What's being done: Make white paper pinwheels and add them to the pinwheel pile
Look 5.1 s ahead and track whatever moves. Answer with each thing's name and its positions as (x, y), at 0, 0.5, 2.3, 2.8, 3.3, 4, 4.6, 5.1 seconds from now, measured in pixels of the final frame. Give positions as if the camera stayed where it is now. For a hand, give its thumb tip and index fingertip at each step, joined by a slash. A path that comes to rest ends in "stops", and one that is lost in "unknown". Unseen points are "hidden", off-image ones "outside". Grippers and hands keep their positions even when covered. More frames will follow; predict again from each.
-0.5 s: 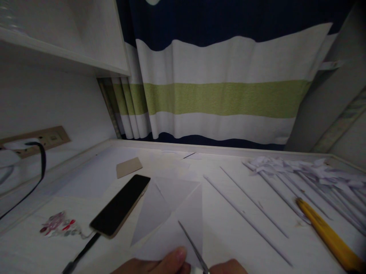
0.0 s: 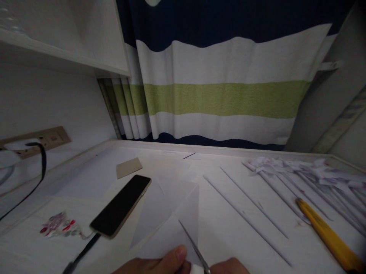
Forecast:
white paper square with diagonal cuts: hidden (180, 208) hidden (177, 216) (179, 221) (175, 232) (176, 232) (176, 235)
red-handled scissors: hidden (256, 261) (213, 216) stops

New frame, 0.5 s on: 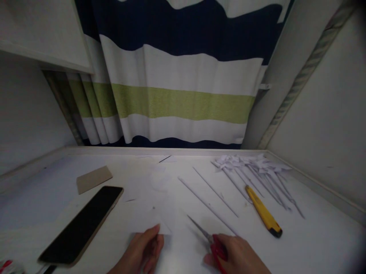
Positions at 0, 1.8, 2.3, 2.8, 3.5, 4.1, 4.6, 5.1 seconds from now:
white paper square with diagonal cuts: (153, 215) hidden (151, 223) (152, 227) (148, 240) (149, 239) (149, 242) (148, 244)
red-handled scissors: (213, 244) (182, 216) stops

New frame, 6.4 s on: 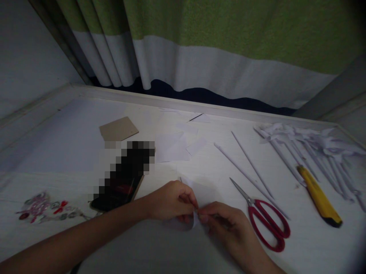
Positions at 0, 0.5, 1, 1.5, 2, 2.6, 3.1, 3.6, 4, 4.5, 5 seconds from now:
white paper square with diagonal cuts: (195, 214) (193, 214) (193, 214) (194, 214) (198, 211) (198, 215) (199, 214) (197, 215) (204, 217) stops
left hand: (194, 211)/(199, 213) (193, 213)/(198, 215) (193, 213)/(198, 215) (194, 212)/(201, 216) (199, 233)/(202, 216) (204, 242)/(204, 220) (207, 241)/(206, 222) (204, 240)/(201, 223) (202, 237)/(197, 223) (203, 238)/(197, 222) (202, 241)/(198, 223)
right hand: (203, 216)/(198, 218) (201, 218)/(195, 222) (200, 217)/(196, 220) (199, 218)/(196, 219) (202, 220)/(200, 220) (201, 222)/(200, 215) (203, 222)/(203, 217) (201, 226)/(200, 219) (230, 222)/(226, 213) (224, 228)/(235, 223) (223, 222)/(230, 222)

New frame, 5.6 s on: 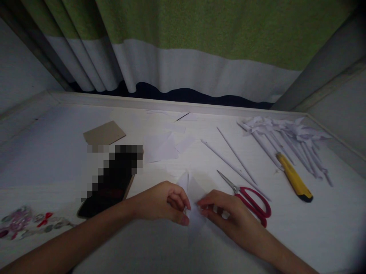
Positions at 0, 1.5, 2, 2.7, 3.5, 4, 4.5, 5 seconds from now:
white paper square with diagonal cuts: (193, 208) (191, 205) (190, 204) (190, 200) (191, 202) stops
left hand: (189, 228)/(190, 214) (191, 224)/(189, 204) (191, 224)/(189, 208) (190, 223)/(188, 215) (191, 224)/(191, 207) (191, 225)/(190, 204) (192, 226)/(189, 207) (193, 223)/(190, 203)
right hand: (204, 213)/(197, 208) (198, 208)/(189, 207) (196, 210)/(188, 210) (200, 205)/(194, 205) (199, 205)/(192, 205) stops

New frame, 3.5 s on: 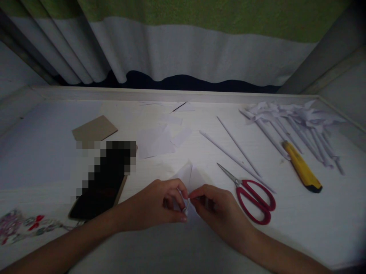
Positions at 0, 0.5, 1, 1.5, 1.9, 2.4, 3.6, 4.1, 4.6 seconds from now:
left hand: (187, 224)/(188, 205) (188, 225)/(186, 202) (188, 226)/(186, 204) (189, 223)/(187, 201) (189, 223)/(186, 205) (189, 221)/(186, 203) (189, 222)/(185, 208) (189, 223)/(183, 210) (188, 223)/(183, 211)

